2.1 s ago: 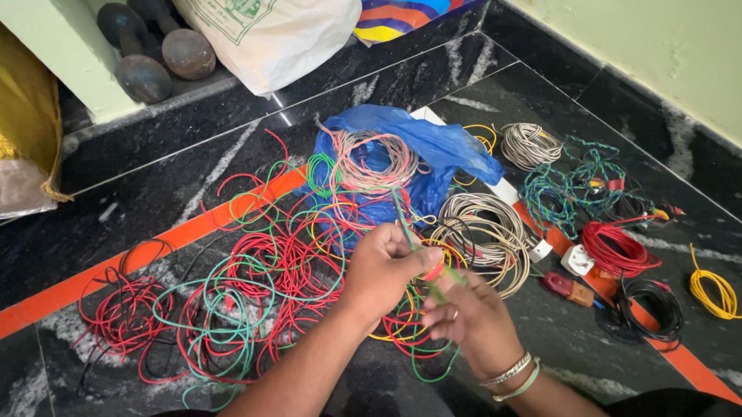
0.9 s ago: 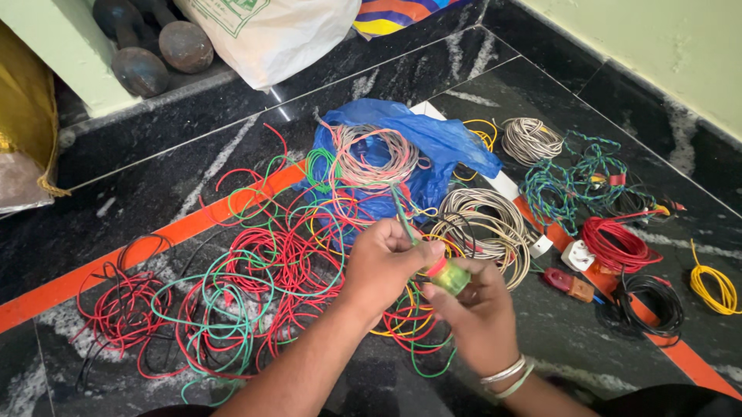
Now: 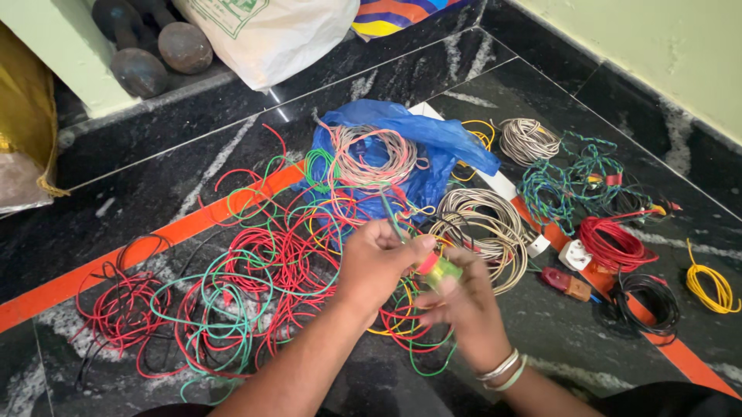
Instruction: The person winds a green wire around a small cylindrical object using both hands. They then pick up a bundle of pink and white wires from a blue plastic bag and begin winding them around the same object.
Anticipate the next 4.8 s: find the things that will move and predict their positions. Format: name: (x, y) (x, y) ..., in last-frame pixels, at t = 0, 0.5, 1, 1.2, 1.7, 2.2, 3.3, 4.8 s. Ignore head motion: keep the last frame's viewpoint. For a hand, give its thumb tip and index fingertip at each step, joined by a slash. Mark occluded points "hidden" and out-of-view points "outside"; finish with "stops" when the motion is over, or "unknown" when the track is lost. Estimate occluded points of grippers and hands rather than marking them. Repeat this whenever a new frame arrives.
green and red bulb holder with wire lead: (427, 262) (429, 263) (426, 255) (422, 251) (440, 264) (456, 264) (447, 278) (444, 268)
translucent green screw-on holder collar: (443, 276) (444, 279) (455, 281) (467, 309) (479, 284) (500, 281) (487, 297) (465, 313)
left hand: (428, 239)/(402, 249) (430, 244)/(410, 248) (418, 230)/(409, 234) (411, 219)/(410, 230) (424, 239)/(422, 221) (446, 285)/(463, 241) (439, 291)/(451, 255) (447, 266)/(456, 254)
right hand: (445, 280)/(447, 255) (440, 288)/(437, 266) (460, 294)/(459, 264) (465, 282)/(458, 264) (438, 290)/(451, 252) (448, 288)/(472, 248) (439, 307)/(460, 269) (451, 284)/(439, 284)

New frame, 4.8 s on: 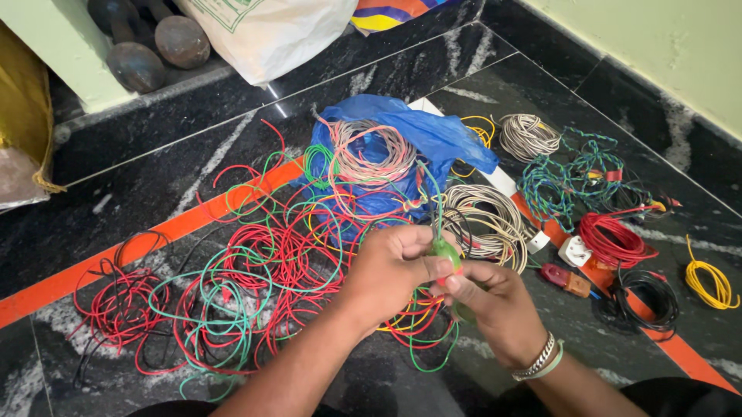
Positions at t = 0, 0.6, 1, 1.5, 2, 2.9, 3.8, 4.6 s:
green and red bulb holder with wire lead: (444, 264) (447, 270) (450, 293) (440, 272) (438, 278) (434, 274) (456, 292) (487, 315)
translucent green screw-on holder collar: (465, 309) (471, 317) (473, 337) (463, 289) (463, 294) (469, 298) (493, 298) (527, 304)
left hand: (447, 262)/(456, 251) (451, 261)/(458, 258) (455, 281)/(470, 274) (453, 261)/(446, 254) (453, 265)/(419, 266) (418, 222)/(417, 246) (445, 283)/(445, 231) (471, 331)/(445, 313)
right hand: (451, 281)/(439, 280) (457, 283)/(446, 287) (461, 305)/(430, 303) (430, 297)/(427, 279) (424, 304)/(434, 283) (428, 308)/(435, 288) (471, 327)/(448, 294) (502, 336)/(478, 305)

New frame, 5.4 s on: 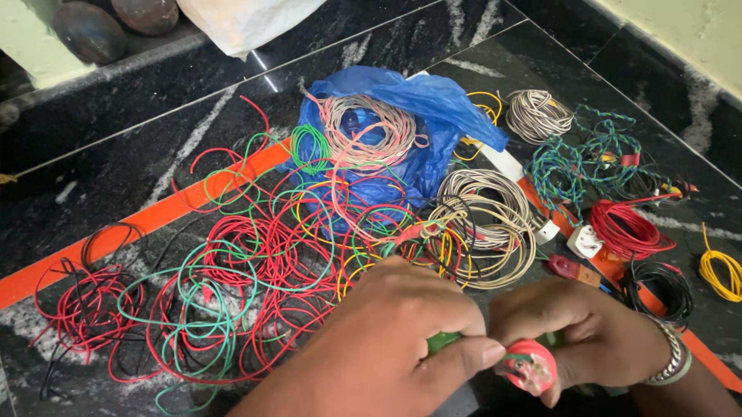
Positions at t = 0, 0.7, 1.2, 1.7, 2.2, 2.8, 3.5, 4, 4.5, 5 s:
green and red bulb holder with wire lead: (516, 361) (498, 311) (483, 286) (464, 284) (463, 290) (463, 264) (485, 292) (479, 282) (469, 280) (463, 275)
translucent green screw-on holder collar: (547, 341) (544, 304) (529, 285) (517, 286) (513, 297) (503, 279) (510, 282) (514, 285) (514, 297) (507, 296)
left hand: (490, 361)/(454, 358) (427, 336)/(460, 280) (425, 305)/(439, 261) (438, 309)/(448, 268) (443, 313)/(457, 279) (440, 253)/(424, 240) (460, 255)/(465, 272) (457, 257)/(457, 254) (457, 263)/(443, 252) (454, 269)/(446, 250)
right hand: (540, 403)/(506, 371) (523, 347)/(484, 303) (502, 317)/(493, 275) (477, 312)/(476, 271) (460, 315)/(465, 278) (467, 290)/(471, 261) (508, 317)/(492, 282) (472, 311)/(486, 268) (460, 307)/(479, 268) (461, 300)/(468, 270)

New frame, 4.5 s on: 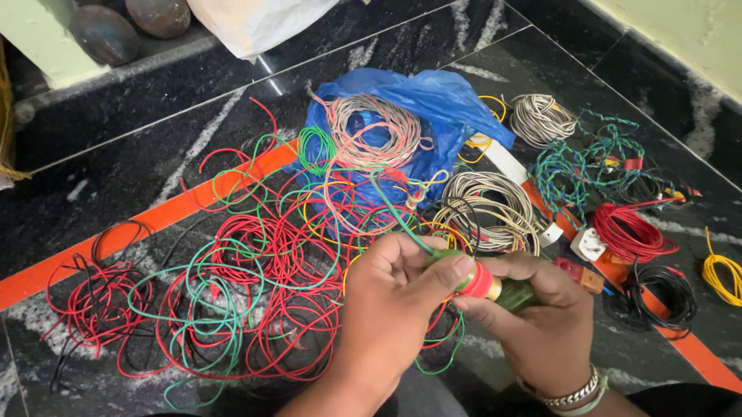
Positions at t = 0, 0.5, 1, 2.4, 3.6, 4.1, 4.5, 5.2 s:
green and red bulb holder with wire lead: (471, 278) (465, 273) (461, 269) (449, 263) (446, 250) (438, 241) stops
translucent green screw-on holder collar: (515, 295) (508, 295) (494, 299) (481, 291) (471, 300) (467, 262) (465, 257) (462, 258)
left hand: (460, 260)/(446, 250) (456, 267)/(449, 249) (450, 269)/(443, 235) (449, 253)/(451, 245) (444, 246)/(450, 241) (424, 234)/(428, 222) (422, 231)/(426, 223) (427, 235)/(430, 228)
right hand: (462, 305)/(481, 267) (463, 298)/(470, 269) (465, 284)/(460, 250) (446, 290)/(449, 281) (456, 265)/(449, 265) (467, 281)/(468, 244) (461, 286)/(486, 250) (452, 283)/(478, 247)

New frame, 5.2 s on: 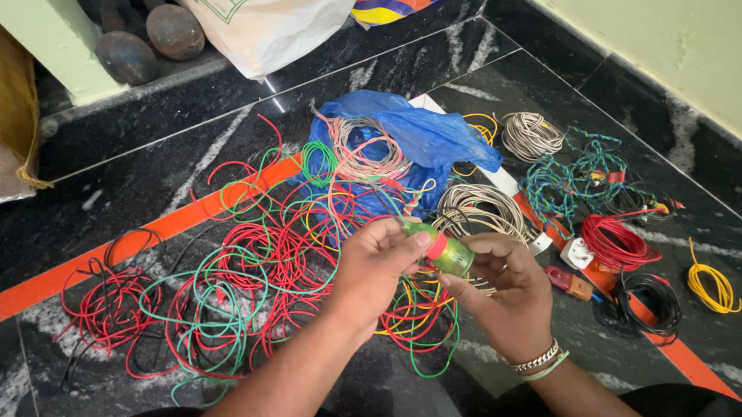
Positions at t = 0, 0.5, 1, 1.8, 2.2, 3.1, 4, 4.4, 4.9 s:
right hand: (447, 282)/(470, 248) (463, 269)/(468, 245) (448, 280)/(470, 243) (437, 284)/(464, 244) (484, 241)/(443, 261) (494, 239)/(426, 276) (439, 290)/(478, 242) (488, 243)/(441, 269) (444, 276)/(468, 253)

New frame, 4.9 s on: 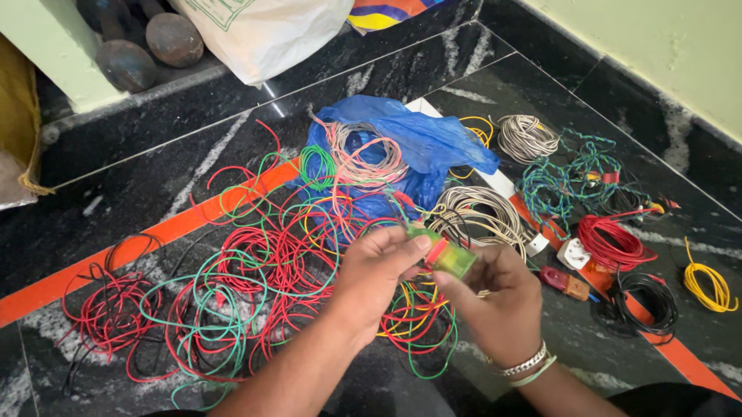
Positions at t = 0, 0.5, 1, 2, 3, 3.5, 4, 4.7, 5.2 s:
green and red bulb holder with wire lead: (435, 250) (439, 252) (436, 265) (441, 273) stops
translucent green screw-on holder collar: (456, 262) (465, 259) (462, 270) (465, 283) (463, 278) (460, 275) stops
left hand: (421, 241)/(426, 237) (409, 261)/(400, 209) (436, 285)/(440, 247) (445, 293)/(446, 255) (431, 284)/(437, 258) (426, 280)/(434, 257) stops
right hand: (440, 277)/(464, 253) (454, 273)/(471, 264) (456, 306)/(468, 235) (451, 314)/(454, 258) (474, 246)/(447, 272) (472, 244)/(450, 273) (450, 288)/(464, 246) (450, 293)/(462, 249) (479, 253)/(443, 275)

